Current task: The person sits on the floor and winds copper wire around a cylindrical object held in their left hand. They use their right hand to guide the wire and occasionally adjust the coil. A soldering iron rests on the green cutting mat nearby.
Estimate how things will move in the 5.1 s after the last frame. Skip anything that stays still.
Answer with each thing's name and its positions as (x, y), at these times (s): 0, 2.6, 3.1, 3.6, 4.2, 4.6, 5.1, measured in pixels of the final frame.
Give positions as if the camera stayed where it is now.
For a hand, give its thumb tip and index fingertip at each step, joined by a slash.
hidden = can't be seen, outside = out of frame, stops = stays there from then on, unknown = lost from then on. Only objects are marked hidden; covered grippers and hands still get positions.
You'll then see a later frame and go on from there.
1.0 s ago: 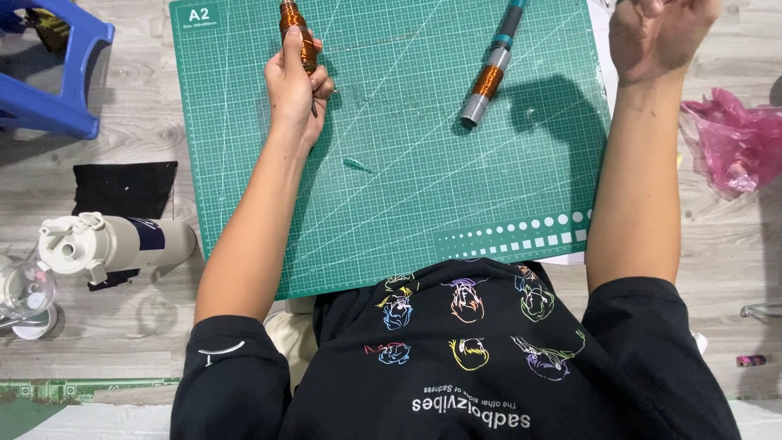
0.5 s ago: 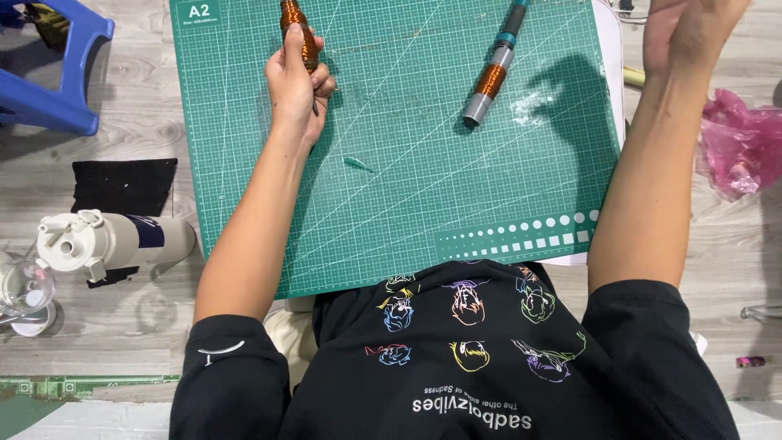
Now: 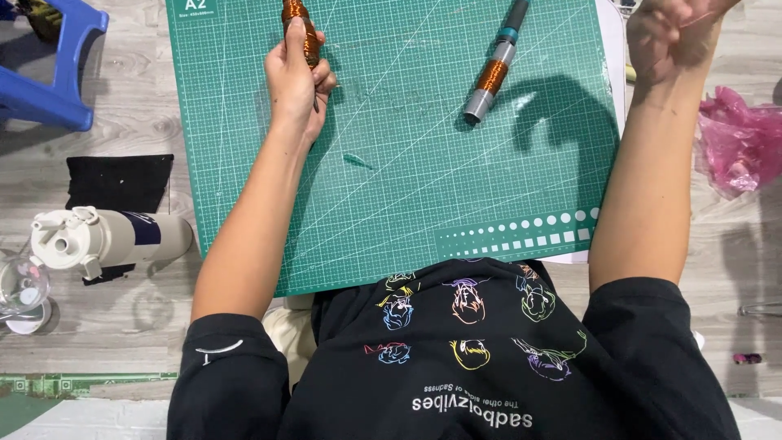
spindle-shaped copper wire coil: (302, 34) (308, 35) (302, 36) (297, 35) (253, 19) (175, 11) outside
left hand: (297, 24)/(317, 31) (304, 23)/(327, 36) (297, 22)/(322, 36) (294, 24)/(314, 29) (250, 3)/(266, 18) outside/(186, 9) outside/(210, 7)

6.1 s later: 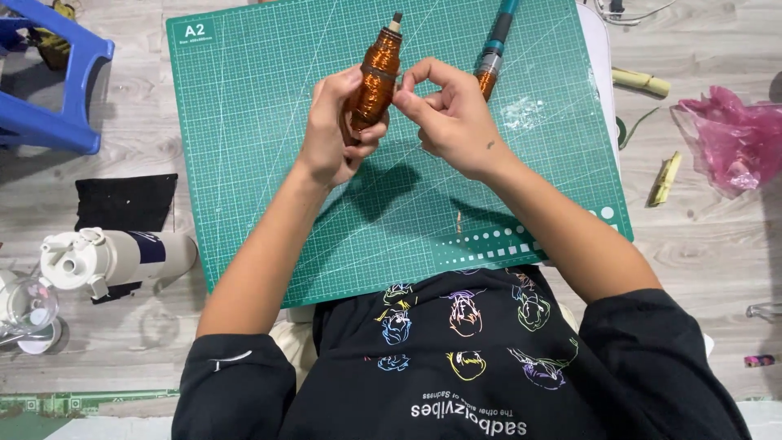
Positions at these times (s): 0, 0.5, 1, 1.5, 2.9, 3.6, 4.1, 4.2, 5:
spindle-shaped copper wire coil: (378, 78) (383, 83) (389, 99) (403, 123) (411, 129) (403, 124) (388, 94) (384, 91) (388, 98)
left hand: (359, 72)/(394, 79) (378, 85)/(398, 78) (391, 120)/(401, 79) (401, 153)/(407, 101) (416, 163)/(408, 108) (407, 154)/(405, 104) (403, 129)/(387, 75) (398, 125)/(381, 70) (406, 128)/(390, 71)
right hand: (400, 102)/(406, 99) (407, 98)/(418, 93) (416, 94)/(425, 86) (422, 97)/(423, 83) (418, 118)/(406, 108) (437, 86)/(431, 93) (404, 146)/(396, 156) (405, 148)/(394, 157) (404, 137)/(387, 140)

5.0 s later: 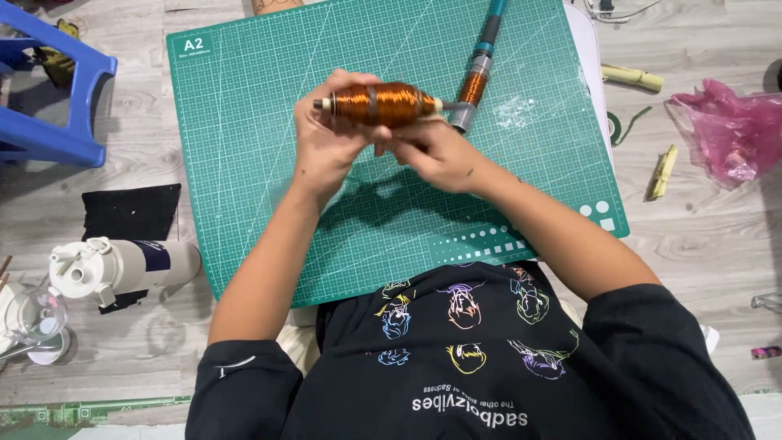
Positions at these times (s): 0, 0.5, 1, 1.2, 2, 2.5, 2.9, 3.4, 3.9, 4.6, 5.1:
spindle-shaped copper wire coil: (378, 104) (379, 123) (367, 102) (359, 92) (377, 138) (355, 93) (394, 152) (370, 88) (371, 92) stops
left hand: (396, 133)/(379, 79) (386, 147)/(381, 103) (389, 138)/(371, 82) (379, 118)/(361, 66) (388, 172)/(380, 115) (374, 118)/(356, 68) (396, 179)/(396, 128) (392, 108)/(366, 66) (388, 110)/(370, 67) (369, 101)/(382, 70) (352, 82)/(388, 71)
right hand: (396, 141)/(379, 145) (420, 105)/(407, 115) (389, 140)/(377, 146) (384, 141)/(374, 149) (394, 127)/(384, 136) (401, 126)/(387, 135) (414, 106)/(397, 117) (382, 140)/(379, 161) (401, 112)/(386, 122) (416, 81)/(401, 93) (414, 87)/(398, 95)

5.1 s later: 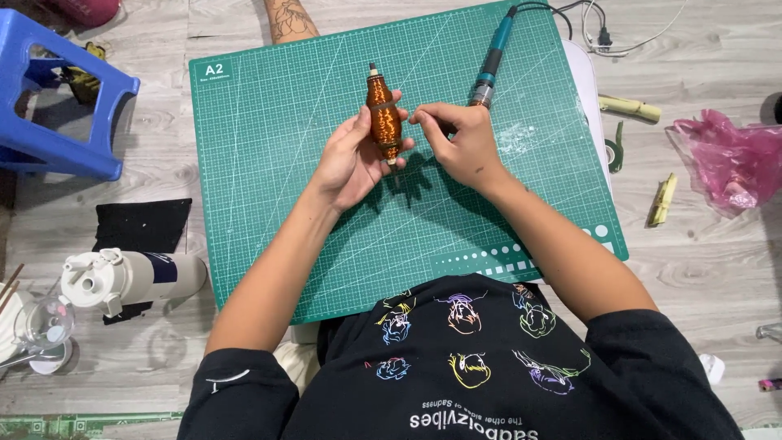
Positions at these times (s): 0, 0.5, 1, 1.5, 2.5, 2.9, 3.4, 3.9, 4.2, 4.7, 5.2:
spindle-shaped copper wire coil: (384, 116) (370, 117) (332, 104) (312, 97) (301, 89) (289, 87) (343, 102) (366, 116) (372, 120) (381, 126) (393, 145)
left hand: (365, 105)/(398, 96) (383, 117)/(389, 102) (346, 92)/(346, 83) (325, 86)/(324, 81) (316, 82)/(313, 75) (305, 80)/(303, 74) (363, 110)/(360, 94) (387, 126)/(388, 106) (385, 121)/(390, 105) (392, 134)/(393, 104) (401, 166)/(397, 120)
right hand: (422, 110)/(408, 117) (415, 128)/(405, 133) (408, 147)/(413, 139) (410, 138)/(402, 137) (412, 147)/(415, 141) (413, 147)/(409, 143) (393, 145)/(394, 84) (386, 151)/(383, 141) (397, 133)/(393, 130) (412, 118)/(409, 116) (413, 119)/(408, 107)

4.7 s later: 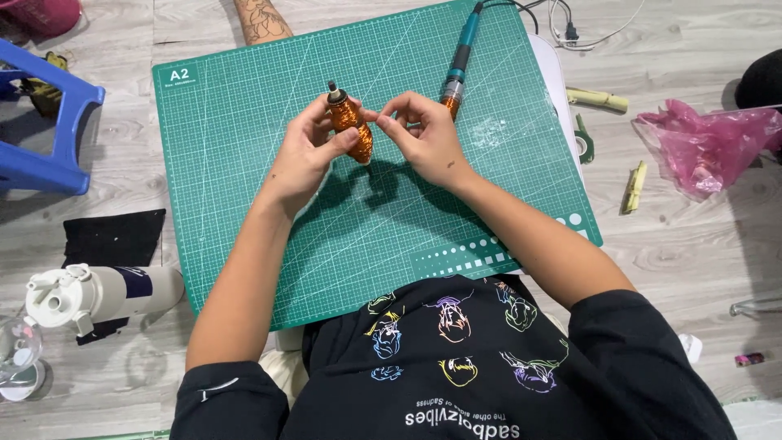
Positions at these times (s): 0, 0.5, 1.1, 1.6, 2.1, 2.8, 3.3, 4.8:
spindle-shaped copper wire coil: (351, 126) (364, 144) (348, 107) (363, 150) (353, 113) (363, 124) (362, 155) (356, 112)
left hand: (362, 134)/(362, 104) (372, 165)/(366, 119) (362, 123)/(340, 86) (373, 174)/(369, 130) (367, 128)/(351, 94) (377, 148)/(364, 106) (363, 179)/(362, 133) (369, 129)/(361, 92)
right hand: (383, 117)/(380, 116) (383, 118)/(378, 106) (363, 158)/(348, 166) (393, 116)/(373, 123) (363, 171)/(358, 184) (361, 173)/(347, 174) (390, 128)/(378, 131) (378, 123)/(374, 113)

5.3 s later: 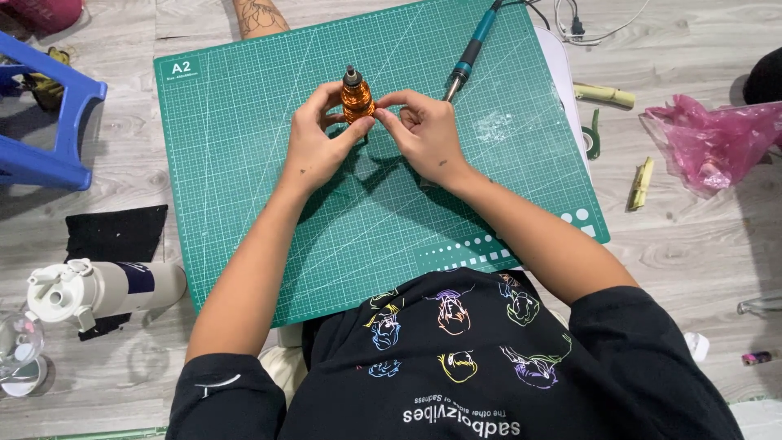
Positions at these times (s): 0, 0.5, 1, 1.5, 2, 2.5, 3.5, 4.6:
spindle-shaped copper wire coil: (358, 100) (359, 95) (359, 99) (364, 106) (343, 94) (349, 96) (263, 71) (242, 65)
grey tube wrapped with copper wire: (450, 99) (450, 99) (450, 99) (450, 99) (407, 160) (412, 160) (414, 126) (419, 123)
teal soldering iron: (472, 53) (472, 53) (472, 53) (471, 53) (455, 76) (457, 81) (492, 61) (474, 70)
left hand: (374, 124)/(360, 87) (380, 114)/(372, 84) (377, 116)/(373, 91) (383, 121)/(379, 97) (361, 109)/(358, 87) (368, 111)/(366, 93) (285, 76)/(284, 62) (264, 65)/(258, 53)
right hand: (380, 115)/(376, 105) (380, 112)/(378, 109) (409, 94)/(398, 71) (463, 100)/(442, 88) (448, 138)/(417, 118) (440, 141)/(415, 126) (466, 89)/(456, 87) (449, 109)/(432, 95)

